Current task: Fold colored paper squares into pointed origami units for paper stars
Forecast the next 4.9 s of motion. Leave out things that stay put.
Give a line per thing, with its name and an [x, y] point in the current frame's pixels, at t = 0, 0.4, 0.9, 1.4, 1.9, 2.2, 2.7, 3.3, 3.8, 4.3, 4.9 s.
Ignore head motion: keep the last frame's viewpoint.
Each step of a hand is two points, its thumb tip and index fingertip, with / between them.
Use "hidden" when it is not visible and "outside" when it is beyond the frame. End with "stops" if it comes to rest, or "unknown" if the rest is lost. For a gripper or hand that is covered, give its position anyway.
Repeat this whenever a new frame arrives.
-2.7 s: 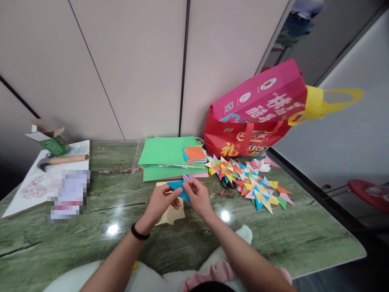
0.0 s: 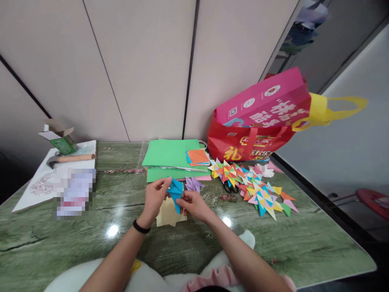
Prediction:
blue origami unit: [176, 191] [172, 188] [171, 187] [176, 191] [201, 174] [201, 176] [195, 187] [197, 184] stops
pale yellow paper square: [170, 211] [170, 211] [170, 211] [170, 211] [170, 211] [170, 211] [170, 211] [175, 203] stops
left hand: [172, 180]/[173, 185] [167, 176]/[167, 187] [165, 175]/[167, 182] [172, 179]/[171, 191] [177, 191]/[175, 182] [179, 211]/[178, 195] [173, 213]/[176, 197] [173, 210]/[174, 199] [169, 234]/[176, 204] [168, 193]/[170, 193] [175, 208]/[170, 199]
right hand: [174, 201]/[181, 204] [174, 202]/[179, 207] [173, 204]/[179, 209] [177, 196]/[180, 201] [204, 178]/[203, 173] [204, 180]/[203, 177] [200, 191]/[198, 186] [201, 182]/[199, 178] [182, 192]/[181, 201] [190, 183]/[189, 190] [192, 181]/[190, 191]

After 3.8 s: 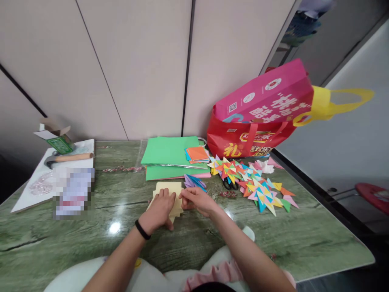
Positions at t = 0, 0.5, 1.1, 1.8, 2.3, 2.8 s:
pale yellow paper square: [173, 203] [171, 203] [170, 204] [166, 203] [162, 202] [165, 196]
left hand: [169, 231]/[175, 202] [167, 191]/[169, 191] [174, 206]/[169, 197] [166, 203]/[169, 194] [96, 172]/[66, 167] [94, 178]/[58, 172]
right hand: [181, 190]/[180, 199] [189, 180]/[188, 188] [191, 179]/[189, 189] [175, 217]/[170, 206] [175, 213]/[170, 207] [178, 204]/[175, 204]

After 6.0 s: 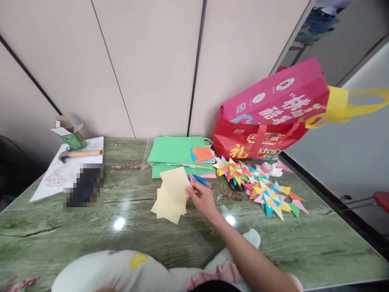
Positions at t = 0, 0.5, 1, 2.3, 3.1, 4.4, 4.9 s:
pale yellow paper square: [176, 183] [186, 172] [187, 170] [189, 182] [189, 183] [177, 175] [180, 176]
right hand: [187, 189]/[185, 191] [199, 180]/[197, 182] [204, 177]/[201, 175] [192, 185]/[196, 176] [192, 185]/[196, 178] [185, 170]/[187, 169] [189, 171]/[190, 170]

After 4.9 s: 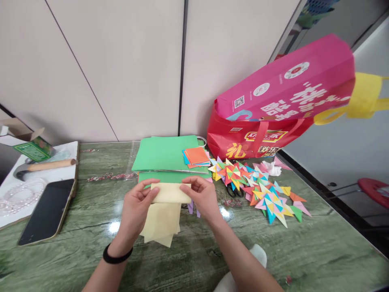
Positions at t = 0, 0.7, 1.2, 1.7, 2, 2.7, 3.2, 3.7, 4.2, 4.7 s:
pale yellow paper square: [170, 193] [172, 194] [172, 194] [172, 193] [172, 193] [173, 196] [174, 197] [178, 190] [174, 193] [175, 193]
left hand: [161, 187]/[159, 181] [161, 189]/[160, 181] [161, 189]/[159, 182] [161, 189]/[159, 183] [161, 189]/[160, 184] [165, 191]/[164, 184] [166, 191]/[165, 185] [147, 179]/[154, 181] [178, 196]/[178, 195] [172, 194]/[172, 190]
right hand: [180, 186]/[182, 183] [181, 186]/[183, 184] [181, 185]/[183, 184] [182, 186]/[184, 182] [182, 186]/[183, 184] [179, 189]/[177, 189] [179, 189]/[177, 191] [184, 184]/[183, 186] [182, 186]/[180, 188] [182, 186]/[180, 189]

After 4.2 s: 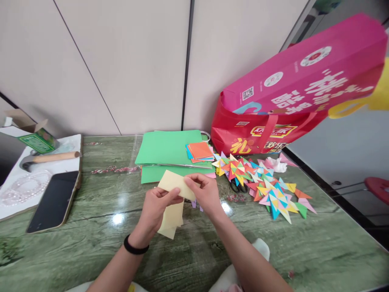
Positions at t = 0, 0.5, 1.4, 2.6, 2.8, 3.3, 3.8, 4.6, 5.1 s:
left hand: [182, 189]/[181, 188] [176, 187]/[176, 183] [176, 189]/[177, 181] [184, 194]/[183, 186] [185, 192]/[186, 184] [189, 193]/[188, 188] [198, 202]/[195, 203] [196, 203]/[193, 192] [185, 195]/[183, 188]

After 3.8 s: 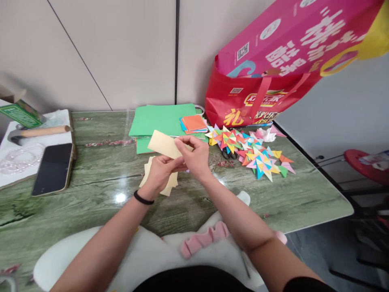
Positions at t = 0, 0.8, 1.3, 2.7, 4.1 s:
pale yellow paper square: [167, 145] [167, 144] [172, 148] [153, 137] hidden
left hand: [186, 159]/[184, 162] [184, 160]/[182, 153] [174, 154]/[173, 151] [157, 143]/[156, 143] unknown
right hand: [178, 140]/[176, 143] [178, 140]/[177, 143] [179, 141]/[179, 144] [178, 167]/[176, 162] [162, 157]/[162, 160]

